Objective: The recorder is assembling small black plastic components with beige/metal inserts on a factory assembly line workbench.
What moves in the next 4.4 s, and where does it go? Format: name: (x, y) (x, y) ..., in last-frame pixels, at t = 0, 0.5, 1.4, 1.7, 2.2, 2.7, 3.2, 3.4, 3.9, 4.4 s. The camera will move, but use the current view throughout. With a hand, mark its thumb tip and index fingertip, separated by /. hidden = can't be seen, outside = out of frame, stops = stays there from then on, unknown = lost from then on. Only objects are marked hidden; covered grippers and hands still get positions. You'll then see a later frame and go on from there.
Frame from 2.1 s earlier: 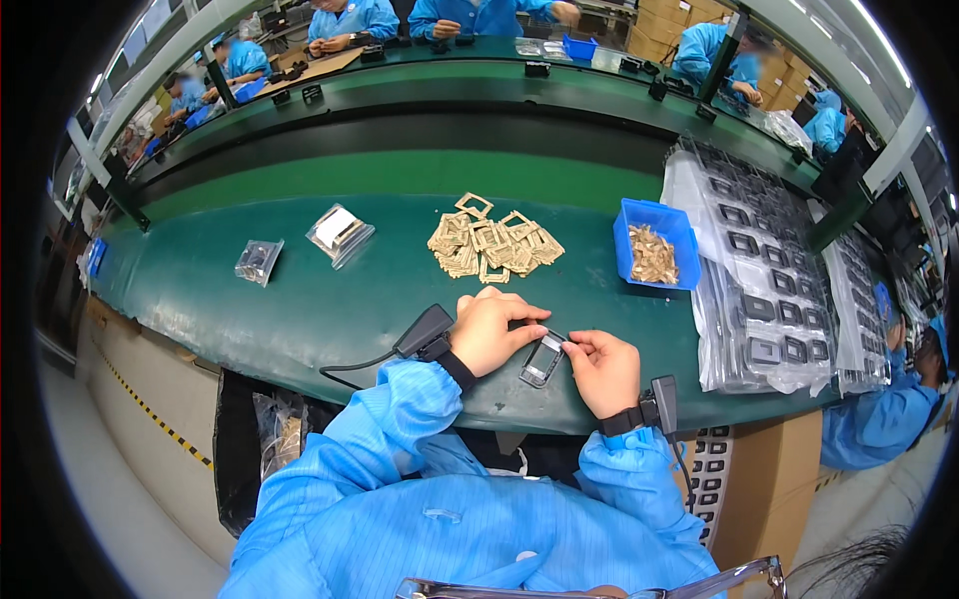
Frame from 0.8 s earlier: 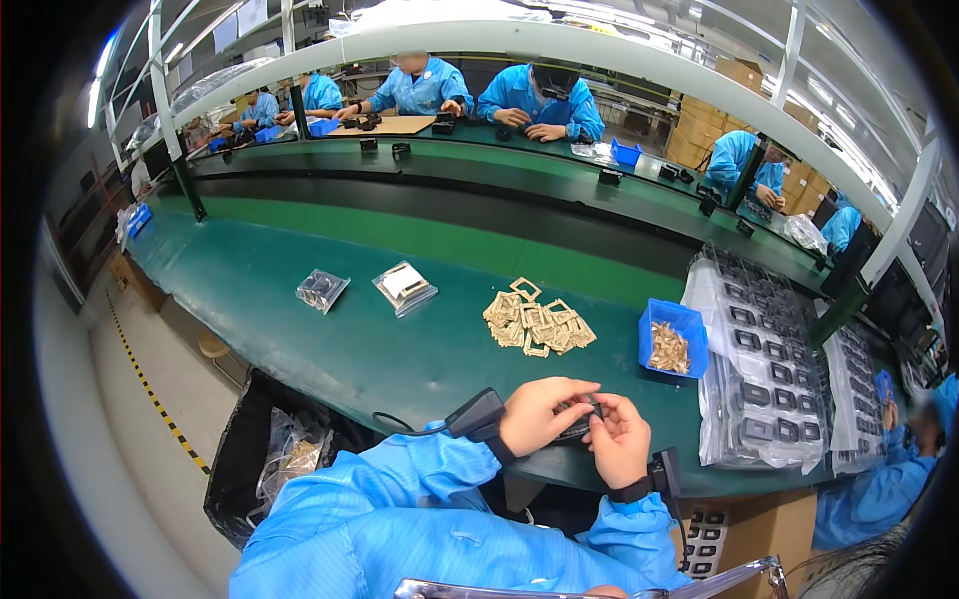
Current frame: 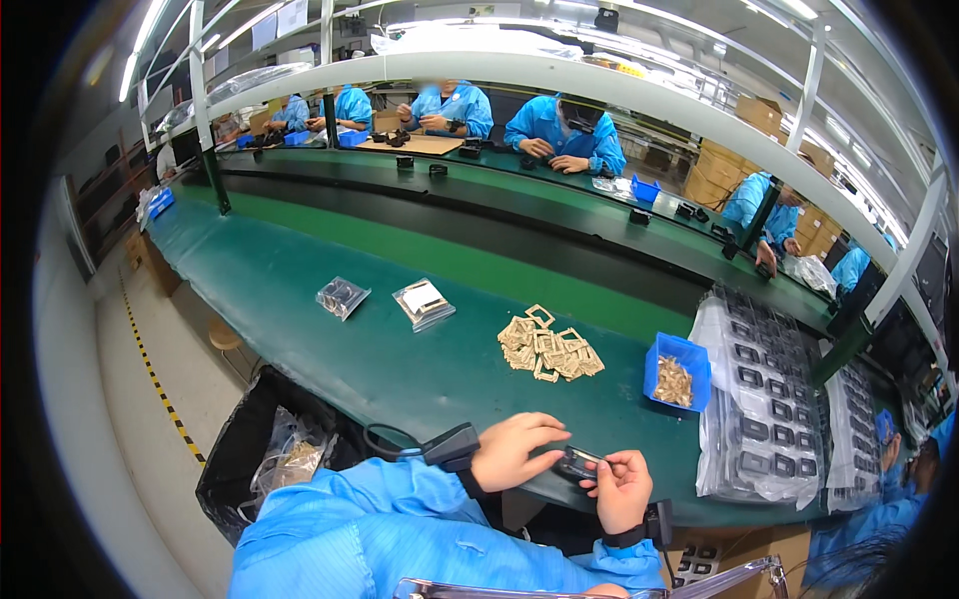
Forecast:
left hand: (558, 456)/(564, 437) (487, 435)/(488, 419) (495, 435)/(495, 418) (500, 431)/(501, 413) (503, 435)/(501, 420) (502, 436)/(497, 423) (451, 502)/(457, 493) (366, 552)/(367, 547) (329, 570)/(327, 569) (334, 562)/(332, 560)
right hand: (600, 463)/(606, 458) (749, 505)/(791, 468) (530, 554)/(543, 535) (541, 545)/(554, 527) unknown

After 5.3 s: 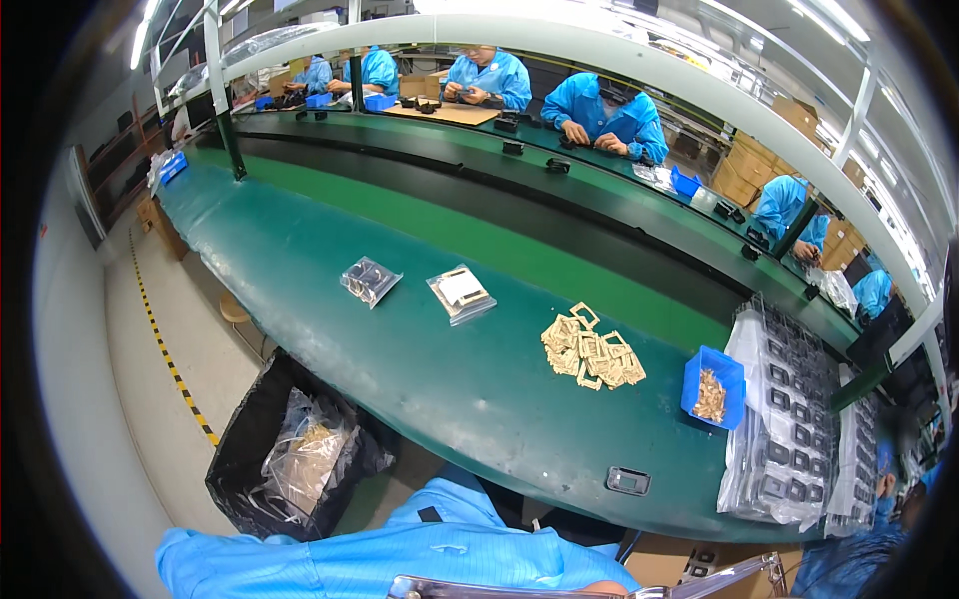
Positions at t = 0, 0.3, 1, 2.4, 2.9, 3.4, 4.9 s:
left hand: (350, 555)/(347, 551) (354, 557)/(359, 551) (524, 472)/(546, 444) (539, 462)/(554, 432) unknown
right hand: (617, 530)/(615, 528) (621, 554)/(619, 552) (671, 489)/(674, 486) (666, 487)/(672, 485) unknown

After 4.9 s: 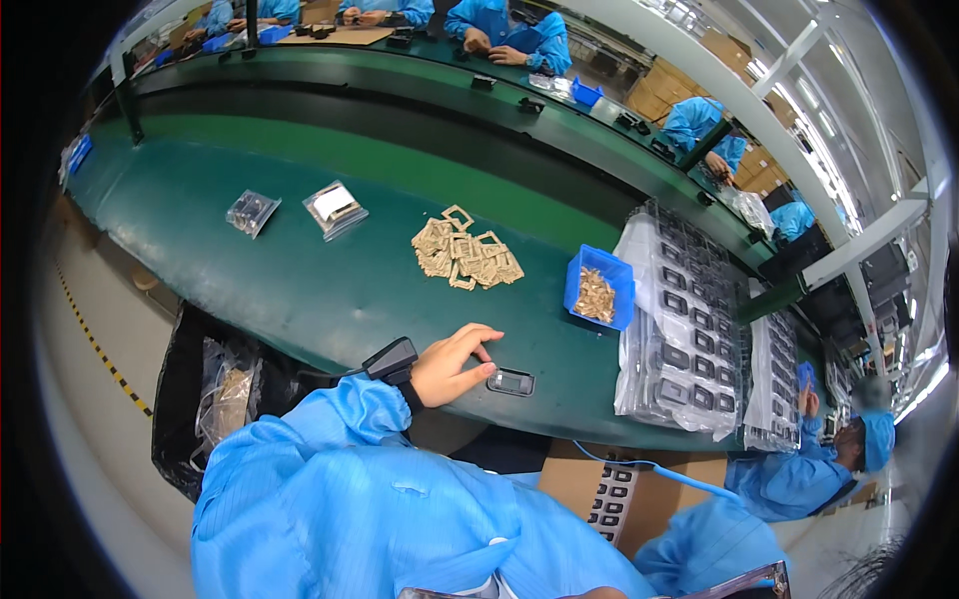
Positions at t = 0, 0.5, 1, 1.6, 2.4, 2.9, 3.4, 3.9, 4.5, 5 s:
black plastic housing: (509, 382) (509, 382) (507, 379) (500, 381) (499, 380) (498, 388) (518, 393) (520, 399) (545, 369) (568, 353)
left hand: (491, 370)/(499, 338) (489, 366)/(500, 345) (494, 395)/(504, 357) (486, 394)/(490, 365) (489, 401)/(496, 378) (493, 396)/(494, 379) (498, 392)/(512, 375) (511, 392)/(521, 380) (534, 353)/(535, 347) (586, 291)/(588, 285)

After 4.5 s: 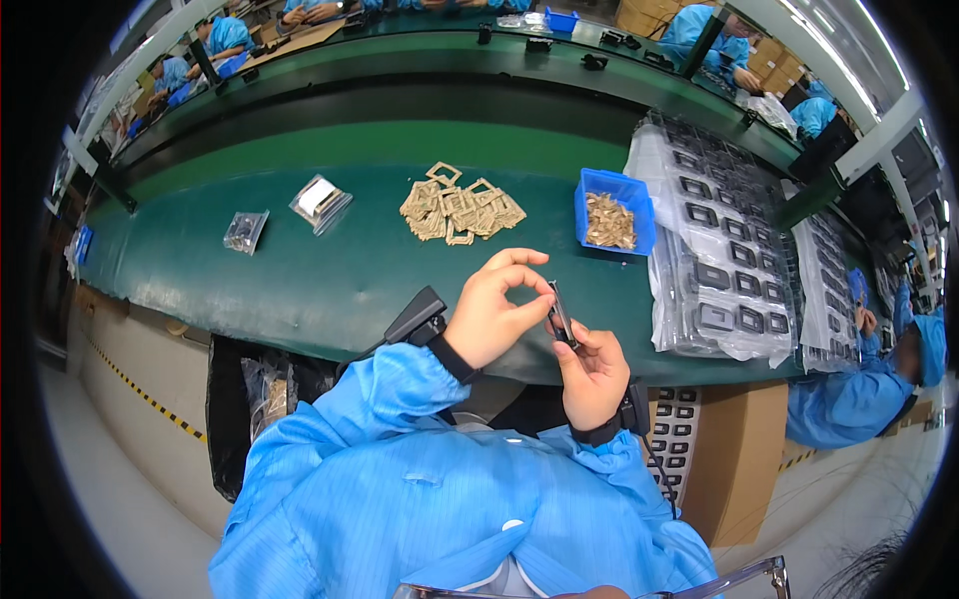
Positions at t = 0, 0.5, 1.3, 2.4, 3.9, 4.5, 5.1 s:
black plastic housing: (560, 316) (591, 291) (549, 288) (552, 272) (577, 293) (591, 283) (589, 301)
left hand: (547, 300)/(546, 293) (599, 221)/(600, 213) (549, 280)/(558, 268) (540, 264)/(526, 271) (576, 297)/(577, 290) (586, 236)/(593, 225) (593, 288)/(597, 284)
right hand: (557, 347)/(570, 329) (609, 298)/(613, 287) (573, 279)/(563, 279) (551, 282)/(553, 270) (573, 307)/(581, 275) (602, 286)/(607, 276) (613, 289)/(603, 285)

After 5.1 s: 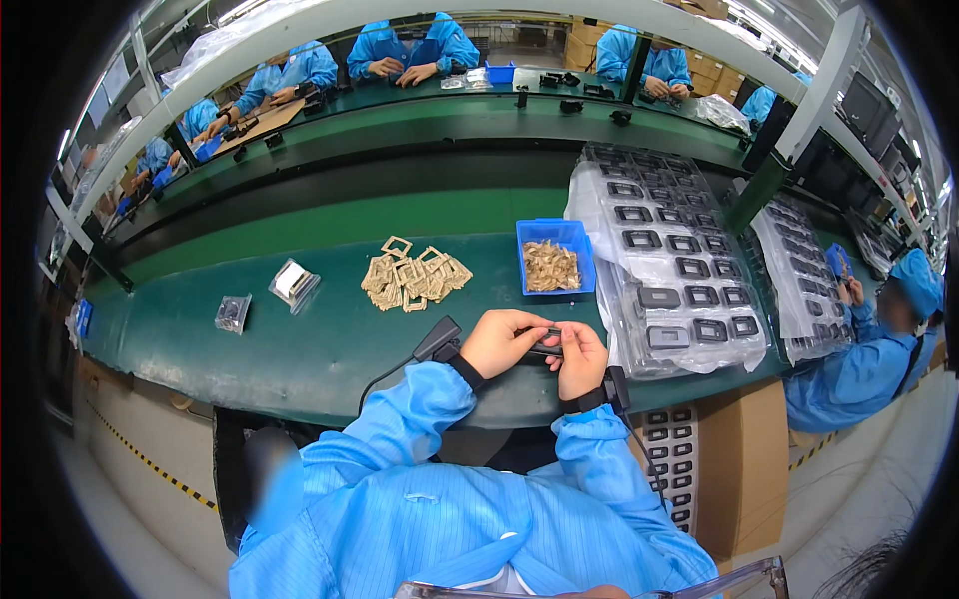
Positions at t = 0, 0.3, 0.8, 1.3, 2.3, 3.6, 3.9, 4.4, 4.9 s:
black plastic housing: (545, 341) (544, 348) (621, 307) (651, 263) stops
black plastic housing: (661, 297) (661, 297) (661, 295) (661, 294) (488, 381) hidden hidden (494, 369) (494, 369)
beige-backed rectangular gasket: (396, 247) (396, 247) (396, 247) (396, 247) (415, 231) (555, 324) (562, 321) (555, 325) (553, 328)
left hand: (543, 329)/(547, 324) (548, 340)/(529, 339) (431, 368)/(431, 350) (411, 361)/(414, 355) (412, 238)/(410, 229) (554, 318)/(552, 309) (560, 310)/(561, 302) (555, 316)/(560, 308) (554, 316)/(557, 310)
right hand: (565, 326)/(555, 324) (562, 327)/(555, 329) (635, 315)/(629, 309) (678, 296)/(674, 288) (493, 376)/(493, 366) (566, 324)/(557, 320) (567, 316)/(557, 310) (561, 320)/(552, 314) (560, 322)/(552, 315)

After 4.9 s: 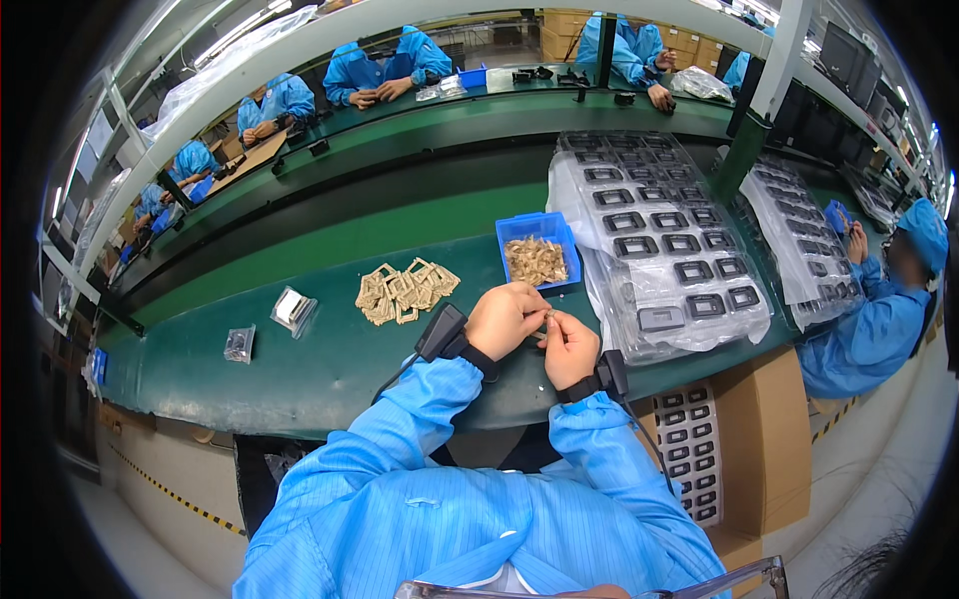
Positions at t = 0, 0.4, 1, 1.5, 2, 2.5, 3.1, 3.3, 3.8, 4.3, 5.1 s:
beige-backed rectangular gasket: (542, 325) (539, 327) (542, 327) (542, 325) (545, 315) (552, 306) (538, 324) (532, 316) (536, 308) (524, 317) (522, 316)
left hand: (543, 313)/(546, 306) (539, 316)/(545, 308) (541, 313)/(544, 307) (541, 315)/(540, 310) (523, 288)/(522, 284) (531, 313)/(536, 304) (529, 331)/(529, 321) (527, 320)/(525, 316) (527, 320)/(530, 310) (517, 322)/(518, 312) (517, 322)/(507, 304)

